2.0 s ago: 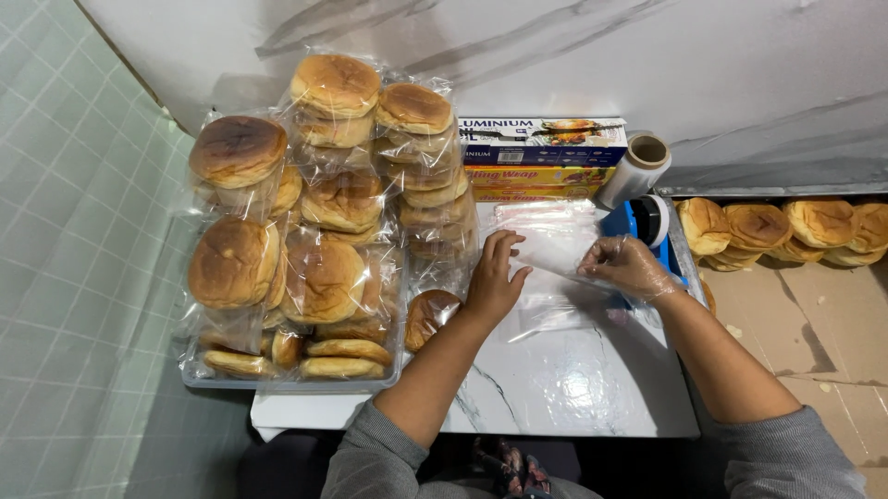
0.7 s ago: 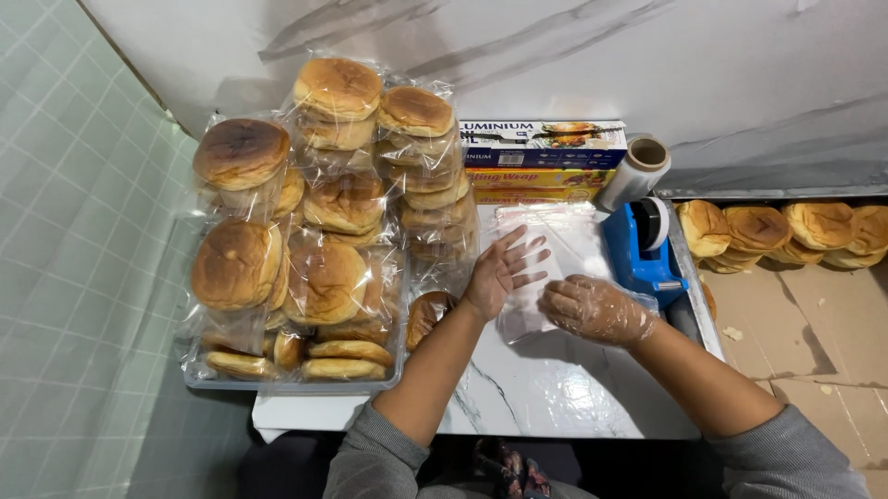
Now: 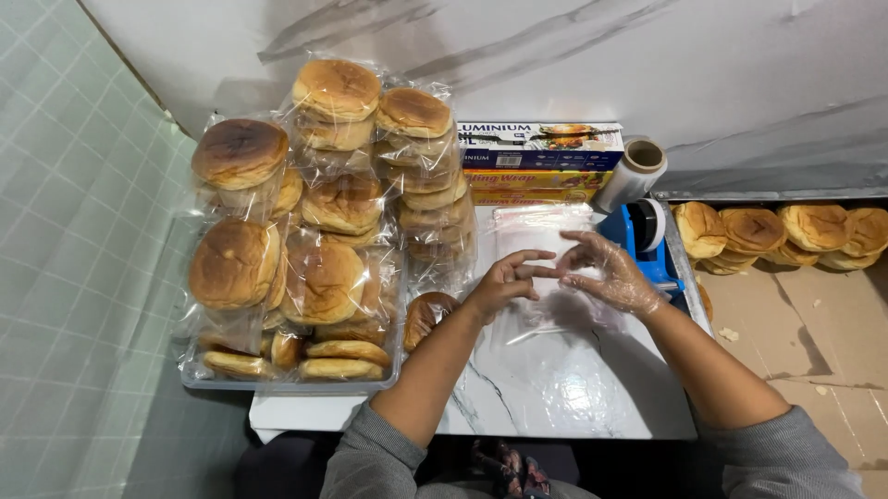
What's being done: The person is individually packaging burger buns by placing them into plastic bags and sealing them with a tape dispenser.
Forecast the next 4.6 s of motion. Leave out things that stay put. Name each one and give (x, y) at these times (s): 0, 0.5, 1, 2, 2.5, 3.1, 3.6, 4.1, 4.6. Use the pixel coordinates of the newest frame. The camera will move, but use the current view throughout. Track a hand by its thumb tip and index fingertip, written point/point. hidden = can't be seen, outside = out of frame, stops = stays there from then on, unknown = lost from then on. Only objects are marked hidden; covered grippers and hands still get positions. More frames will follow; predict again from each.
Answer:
clear plastic bag: (547, 280) (546, 289) (545, 289) (557, 264) stops
left hand: (537, 295)/(553, 254) (541, 280)/(543, 276) (539, 276)/(523, 274) (534, 261)/(495, 229) (533, 267)/(521, 252) (535, 258)/(525, 249) (533, 260)/(522, 244) (534, 266)/(521, 251) (535, 259)/(527, 255)
right hand: (563, 282)/(561, 234) (557, 281)/(555, 275) (556, 280)/(557, 277) (604, 233)/(607, 239) (588, 258)/(595, 266) (603, 241)/(563, 239) (611, 239)/(568, 230) (610, 244)/(563, 235) (625, 252)/(573, 226)

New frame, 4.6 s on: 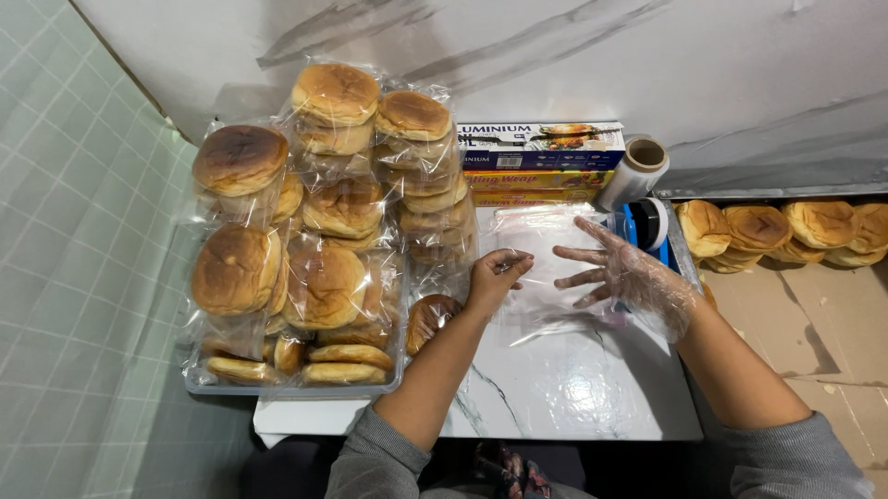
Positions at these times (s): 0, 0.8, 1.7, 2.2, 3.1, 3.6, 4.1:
burger bun: (756, 226) (756, 226) (756, 226) (756, 226) (778, 233) (750, 189) (618, 256)
right hand: (625, 251)/(573, 225) (775, 230)/(810, 212) (701, 242)/(733, 235) (711, 234)/(736, 238) (773, 241)/(795, 229) (742, 204)/(771, 189) (631, 268)/(620, 230)

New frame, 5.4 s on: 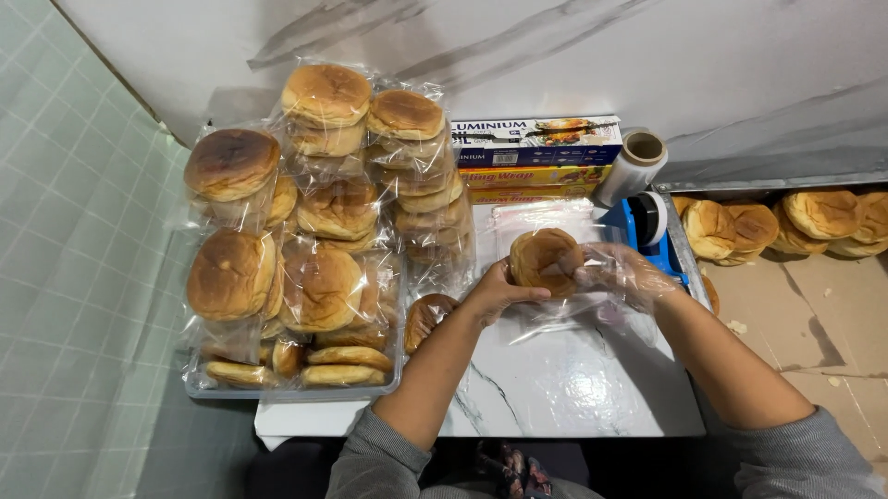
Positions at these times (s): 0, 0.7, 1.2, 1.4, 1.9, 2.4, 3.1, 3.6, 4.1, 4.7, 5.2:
clear plastic bag: (558, 266) (556, 267) (555, 264) (555, 264) (546, 256) (533, 234) (550, 270) stops
burger bun: (544, 262) (538, 265) (541, 262) (541, 263) (534, 259) (519, 242) (551, 273) (552, 274) (552, 273) (547, 260) (550, 263)
left hand: (545, 297)/(537, 262) (546, 292)/(536, 256) (537, 273)/(529, 252) (541, 278)/(531, 251) (538, 274)/(525, 247) (525, 257)/(508, 232) (516, 251)/(520, 240) (514, 245)/(524, 251) (510, 243)/(520, 246) (513, 249)/(511, 259) (518, 257)/(515, 268)
right hand: (565, 275)/(561, 252) (571, 276)/(573, 263) (572, 268)/(572, 249) (572, 269)/(570, 244) (615, 224)/(588, 238) (607, 249)/(599, 217) (582, 240)/(566, 239) (579, 243)/(574, 245) (594, 239)/(587, 238) (581, 244)/(587, 252) (592, 243)/(596, 262)

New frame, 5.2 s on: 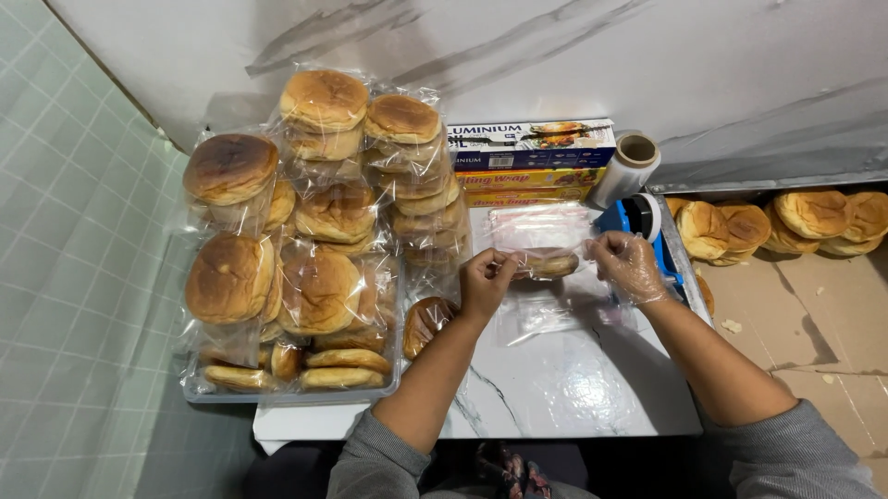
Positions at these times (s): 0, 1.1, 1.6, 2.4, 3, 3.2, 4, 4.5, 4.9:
clear plastic bag: (545, 265) (539, 271) (534, 268) (534, 273) (527, 280) (523, 276) (547, 298) (549, 305) (539, 285)
burger bun: (545, 263) (539, 267) (535, 264) (534, 271) (527, 279) (523, 274) (549, 304) (549, 309) (539, 288)
left hand: (514, 258)/(511, 268) (506, 259)/(503, 274) (503, 251)/(513, 268) (550, 303)/(543, 238) (534, 282)/(532, 258) (530, 276)/(523, 241) (557, 323)/(549, 251) (552, 327)/(550, 255) (546, 296)/(529, 237)
right hand: (587, 243)/(591, 262) (540, 301)/(531, 290) (545, 274)/(529, 255) (542, 287)/(537, 254) (536, 314)/(531, 302) (551, 317)/(542, 299) (557, 274)/(556, 241) (573, 245)/(575, 238) (559, 267)/(559, 258)

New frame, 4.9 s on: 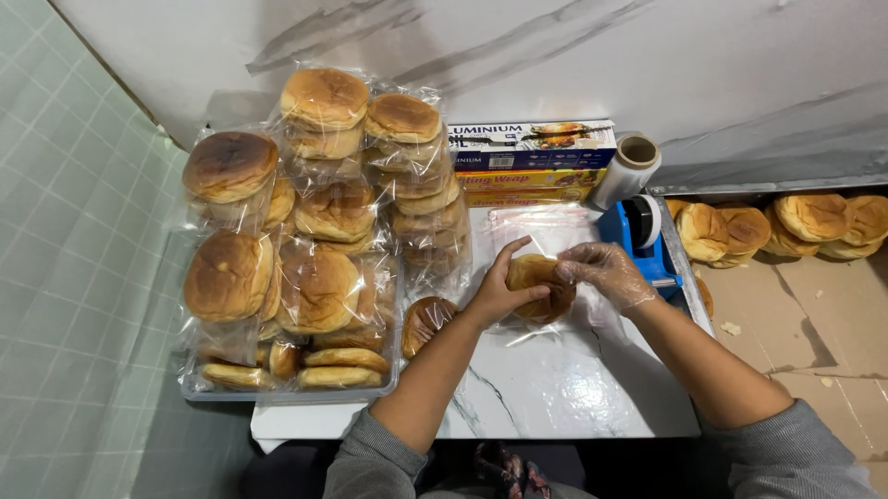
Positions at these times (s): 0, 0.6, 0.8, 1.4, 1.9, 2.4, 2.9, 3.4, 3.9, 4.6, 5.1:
clear plastic bag: (540, 286) (539, 284) (537, 277) (518, 252) (520, 260) (468, 329) (445, 333) (431, 322) stops
burger bun: (540, 288) (539, 287) (537, 280) (519, 257) (520, 258) (467, 326) (445, 331) (428, 318) (428, 318) (434, 324) (434, 324)
left hand: (547, 296)/(529, 237) (545, 295)/(530, 242) (540, 284)/(523, 233) (522, 261)/(496, 220) (533, 272)/(499, 222) (487, 333)/(420, 268) (455, 326)/(450, 298) (469, 334)/(473, 312) (461, 355)/(467, 327) (543, 302)/(528, 268) (523, 274)/(507, 252)
right hand: (560, 268)/(559, 259) (581, 240)/(582, 244) (606, 222)/(602, 237) (560, 300)/(553, 275) (552, 280)/(550, 269) (565, 282)/(555, 263) (556, 288)/(550, 266) (548, 321)/(544, 269) (554, 330)/(544, 273) (556, 319)/(544, 273) (555, 274)/(555, 273)

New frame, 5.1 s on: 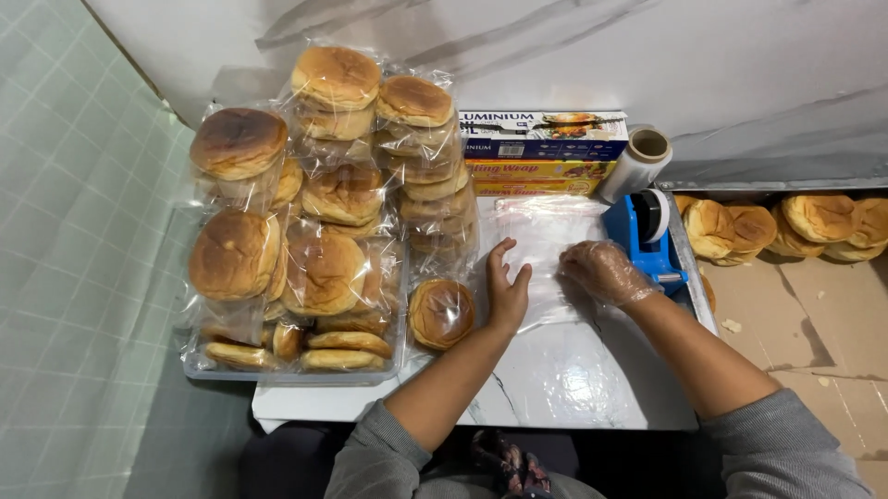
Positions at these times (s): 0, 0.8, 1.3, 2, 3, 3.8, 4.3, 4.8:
clear plastic bag: (547, 262) (553, 276) (553, 284) (555, 293) (563, 267) (564, 235) (350, 276) (347, 279)
left hand: (528, 265)/(513, 242) (542, 275)/(549, 250) (547, 277)/(548, 264) (556, 281)/(539, 266) (540, 260)/(529, 250) (545, 255)/(530, 247) (354, 294)/(327, 288) (338, 303)/(317, 299)
right hand: (560, 266)/(559, 265) (569, 261)/(572, 221) (572, 276)/(576, 273) (568, 292)/(569, 283) (605, 238)/(588, 236) (634, 213)/(606, 207) (506, 296)/(500, 293) (449, 323)/(462, 312)

